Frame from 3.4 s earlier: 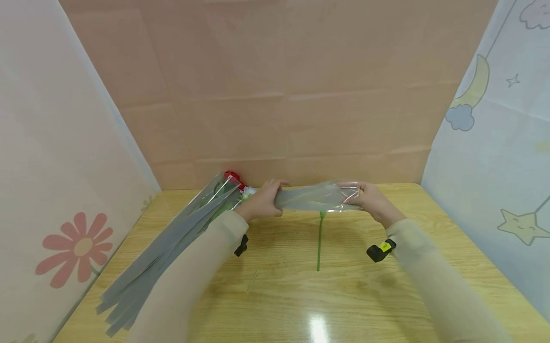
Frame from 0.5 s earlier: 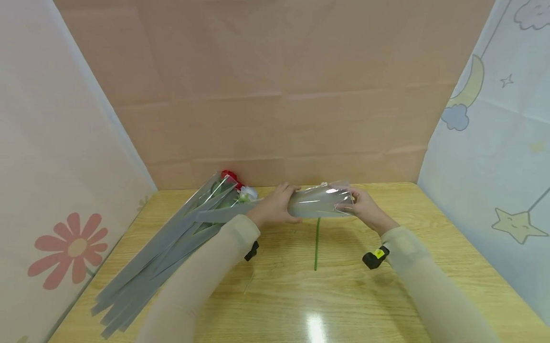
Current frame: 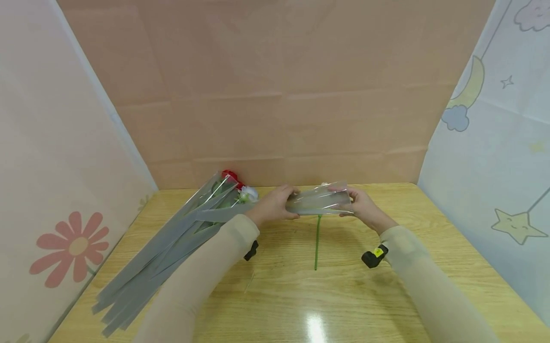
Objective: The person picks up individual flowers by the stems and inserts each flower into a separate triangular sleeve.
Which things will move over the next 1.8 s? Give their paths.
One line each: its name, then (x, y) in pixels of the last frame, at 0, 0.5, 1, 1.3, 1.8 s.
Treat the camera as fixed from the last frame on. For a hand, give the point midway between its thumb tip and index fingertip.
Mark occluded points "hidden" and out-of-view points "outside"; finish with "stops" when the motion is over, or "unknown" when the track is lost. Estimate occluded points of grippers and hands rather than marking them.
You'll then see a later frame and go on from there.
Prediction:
left hand: (304, 207) (302, 207) (294, 203) stops
right hand: (336, 199) (340, 195) (347, 191) (329, 221) (332, 221)

